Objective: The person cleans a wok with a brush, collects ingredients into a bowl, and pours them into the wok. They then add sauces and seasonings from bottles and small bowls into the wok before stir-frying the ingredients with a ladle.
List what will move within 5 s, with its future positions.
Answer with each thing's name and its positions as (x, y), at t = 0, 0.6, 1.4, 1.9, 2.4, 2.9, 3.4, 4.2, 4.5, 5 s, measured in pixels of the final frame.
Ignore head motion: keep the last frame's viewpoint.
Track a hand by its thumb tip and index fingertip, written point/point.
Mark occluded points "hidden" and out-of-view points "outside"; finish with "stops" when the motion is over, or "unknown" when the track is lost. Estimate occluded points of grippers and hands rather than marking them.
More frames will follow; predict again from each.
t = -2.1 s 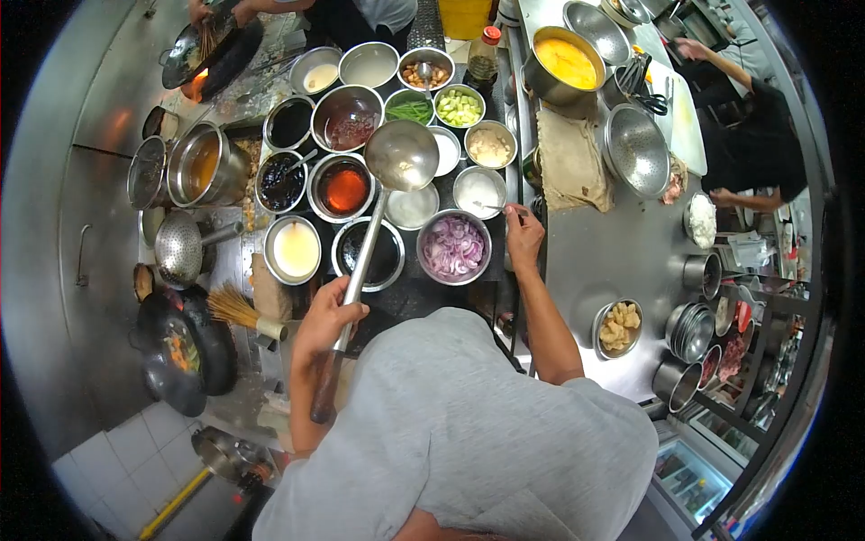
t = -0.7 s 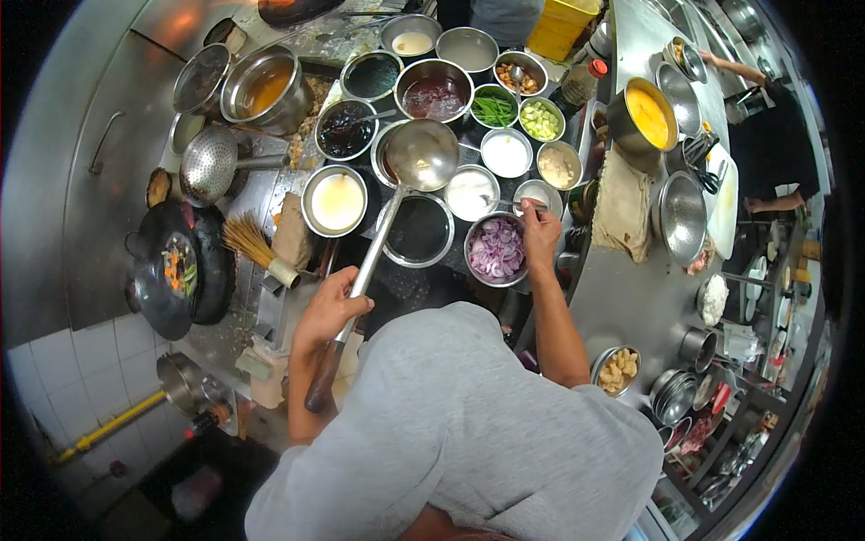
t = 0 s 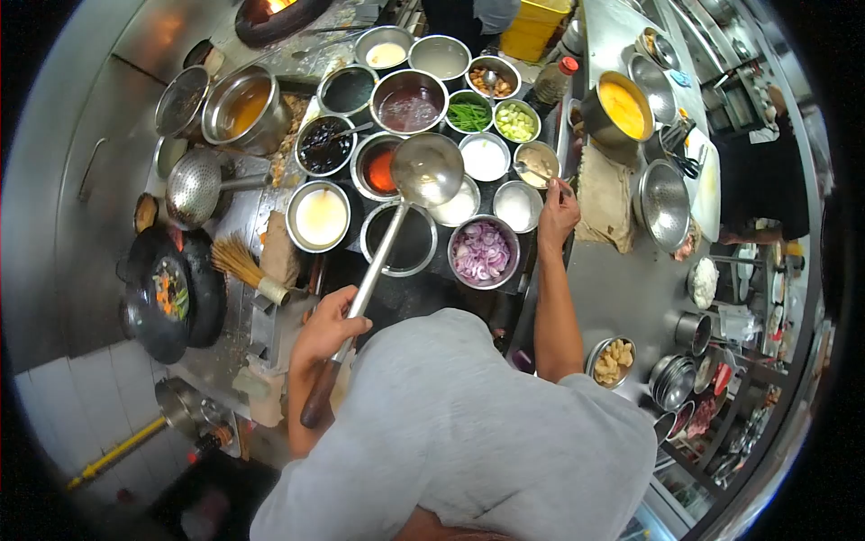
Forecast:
long steel ladle: (391, 235) (393, 231) (408, 225) (434, 226) (259, 247) (150, 299) (168, 299) (238, 194) (327, 139) (340, 132)
small seasoning spoon: (537, 173) (545, 175) (554, 178) (548, 192) hidden hidden hidden hidden hidden hidden
left hand: (369, 325)/(365, 315) (370, 322)/(367, 311) (383, 309)/(379, 298) (399, 309)/(401, 297) (288, 317)/(287, 307) (179, 320)/(178, 323) (184, 318)/(186, 321) (245, 347)/(247, 346) (276, 337)/(276, 347) (292, 356)/(293, 362)
right hand: (555, 182)/(552, 180) (561, 181)/(559, 181) (575, 188)/(571, 187) (560, 200)/(561, 198) (512, 220)/(530, 216) (204, 339)/(200, 335) (228, 323)/(206, 306) (288, 306)/(292, 263) (349, 227)/(356, 187) (361, 210)/(365, 175)

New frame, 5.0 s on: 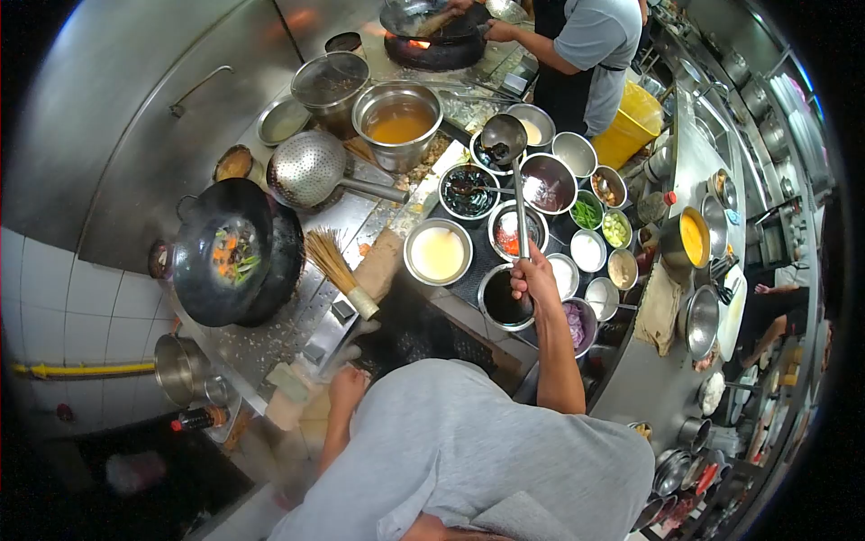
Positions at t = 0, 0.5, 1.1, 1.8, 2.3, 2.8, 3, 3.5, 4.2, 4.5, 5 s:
long steel ladle: (519, 192) (526, 186) (515, 190) (519, 185) (393, 201) (248, 244) (243, 247) (240, 256) (216, 285) (227, 275) (243, 254)
dark sauce bottle with red cap: (200, 418) (200, 418) (200, 418) (200, 418) (200, 418) (200, 418) (200, 418) (196, 419) (195, 422) (188, 444) (178, 433)
left hand: (363, 371)/(359, 377) (349, 395)/(348, 401) (350, 411)/(351, 418) (352, 413)/(351, 418) (353, 419)/(354, 421) (335, 438)/(339, 441) (305, 452)/(304, 453) (212, 410)/(199, 423) (198, 411)/(195, 422) (192, 435)/(187, 440) (176, 440)/(171, 432)
right hand: (517, 264)/(522, 235) (529, 256)/(529, 231) (519, 255)/(521, 236) (524, 254)/(525, 233) (441, 304)/(441, 268) (282, 289)/(273, 260) (271, 288)/(259, 263) (272, 308)/(264, 278) (233, 318)/(234, 303) (273, 297)/(242, 276) (294, 299)/(274, 272)

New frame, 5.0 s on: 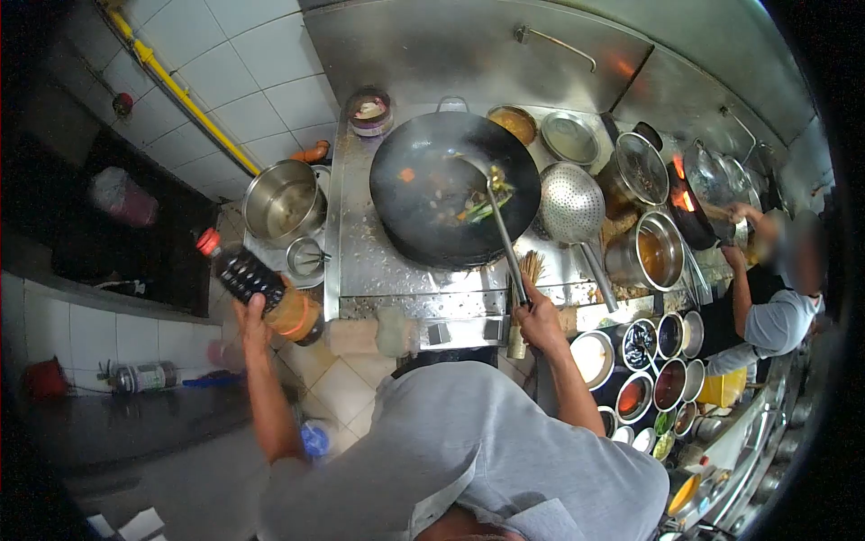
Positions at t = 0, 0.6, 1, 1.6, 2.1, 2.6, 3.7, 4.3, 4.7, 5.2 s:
long steel ladle: (499, 220) (491, 244) (498, 255) (498, 246) (501, 227) (473, 236) (495, 244) stops
dark sauce bottle with red cap: (265, 289) (412, 284) (415, 289) (399, 295) (390, 279) (271, 275) hidden (260, 261) stops
left hand: (257, 296)/(249, 272) (425, 262)/(428, 269) (428, 268)/(430, 278) (412, 280)/(413, 288) (399, 273)/(404, 271) (272, 268)/(263, 263) (270, 252)/(250, 261) (369, 337)/(366, 305) (418, 391)/(432, 365) (432, 409)/(431, 392)
right hand: (519, 311)/(522, 274) (525, 336)/(523, 300) (530, 339)/(527, 305) (532, 324)/(527, 293) (526, 310)/(525, 272) (513, 281)/(509, 281) (479, 392)/(489, 378) (488, 479)/(484, 478) (563, 513)/(559, 513) (568, 505)/(560, 506)

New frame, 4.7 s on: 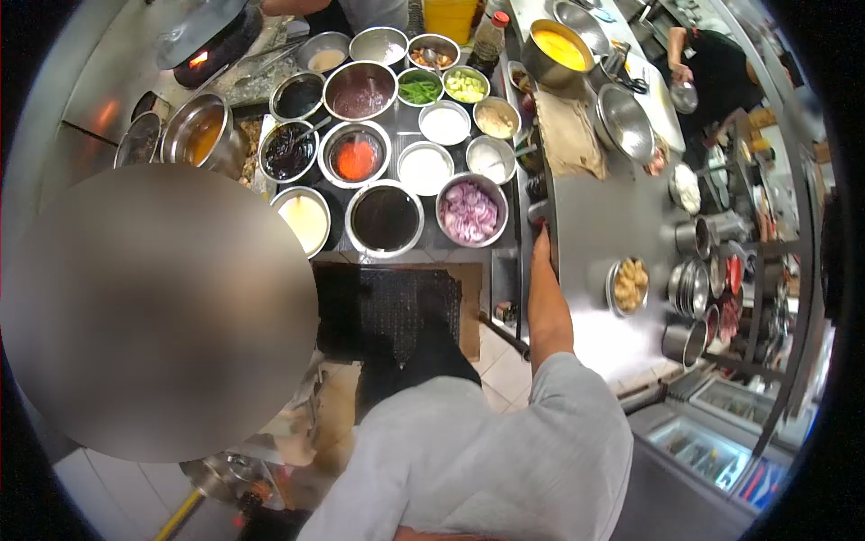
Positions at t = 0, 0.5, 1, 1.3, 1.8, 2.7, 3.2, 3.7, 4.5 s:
long steel ladle: (182, 341) (182, 341) (182, 341) (182, 341) (171, 349) (183, 360) (184, 360) (180, 362) (181, 339)
clear plastic bottle: hidden hidden (486, 292) (408, 325) (216, 443) (167, 441) (173, 437) (165, 434) (211, 393)
left hand: (312, 423)/(287, 407) (329, 414)/(314, 410) (349, 393)/(344, 391) (373, 381)/(342, 360) (238, 444)/(204, 443) (190, 453)/(170, 458) (191, 453)/(170, 451) (188, 446)/(169, 450) (249, 402)/(204, 387)
right hand: (545, 221)/(547, 221) (543, 203)/(545, 211) (487, 271)/(496, 274) (404, 304)/(416, 300) (183, 444)/(155, 397) (185, 398)/(180, 390) (185, 391)/(179, 388) (184, 384)/(179, 380) (219, 430)/(191, 374)

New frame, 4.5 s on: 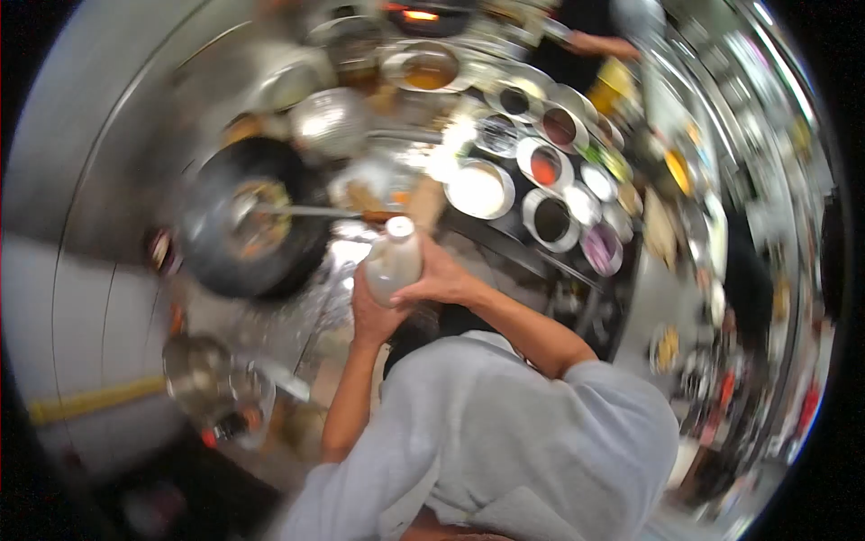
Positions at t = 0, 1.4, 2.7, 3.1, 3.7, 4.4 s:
long steel ladle: (308, 211) (308, 211) (287, 228) (285, 215) (290, 187) (284, 213)
grey-green cloth: (341, 348) (341, 348) (312, 359) (308, 265) (310, 262) (315, 363)
left hand: (415, 294)/(376, 256) (402, 413)/(396, 417) (311, 356)/(309, 348) (290, 260)/(302, 258) (292, 259)/(304, 255) (309, 350)/(302, 358)
right hand: (393, 300)/(394, 231) (604, 281)/(599, 291) (334, 245)/(322, 227) (329, 230)/(312, 209) (351, 213)/(327, 190) (340, 227)/(316, 211)

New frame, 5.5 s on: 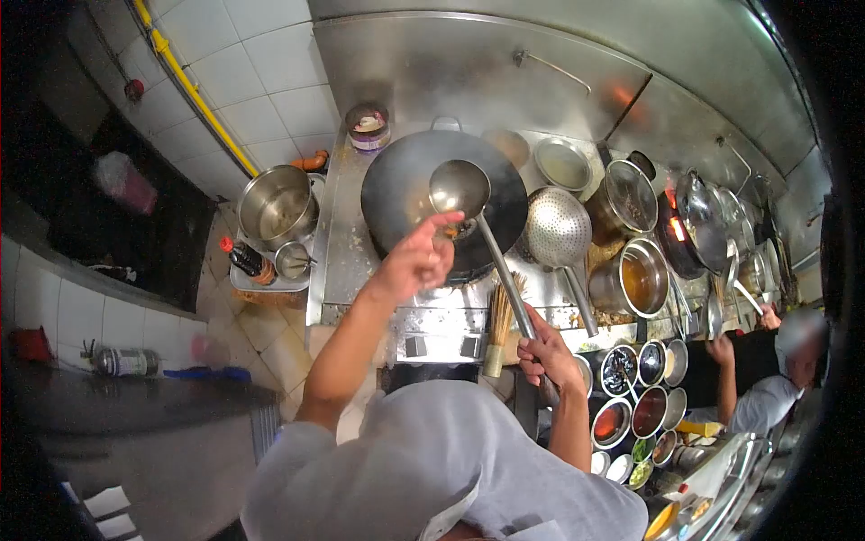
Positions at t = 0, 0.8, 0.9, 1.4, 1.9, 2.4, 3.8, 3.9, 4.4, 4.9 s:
long steel ladle: (492, 248) (501, 229) (499, 222) (479, 250) (492, 245) (507, 224) (563, 368) (566, 405) (554, 443) (555, 440)
left hand: (438, 262)/(460, 216) (372, 308)/(371, 289) (366, 325)/(342, 308) (365, 344)/(344, 338) (364, 340)/(345, 337) (364, 341)/(346, 341) (465, 359)/(455, 362) (488, 375)/(482, 375) (546, 389)/(540, 392) (546, 388)/(543, 392)
right hand: (522, 344)/(526, 305) (516, 305)/(524, 270) (506, 286)/(514, 251) (498, 318)/(501, 284) (505, 320)/(506, 285) (525, 301)/(529, 262) (505, 449)/(538, 427) (491, 474)/(527, 458) (496, 493)/(534, 481) (494, 496)/(533, 480)

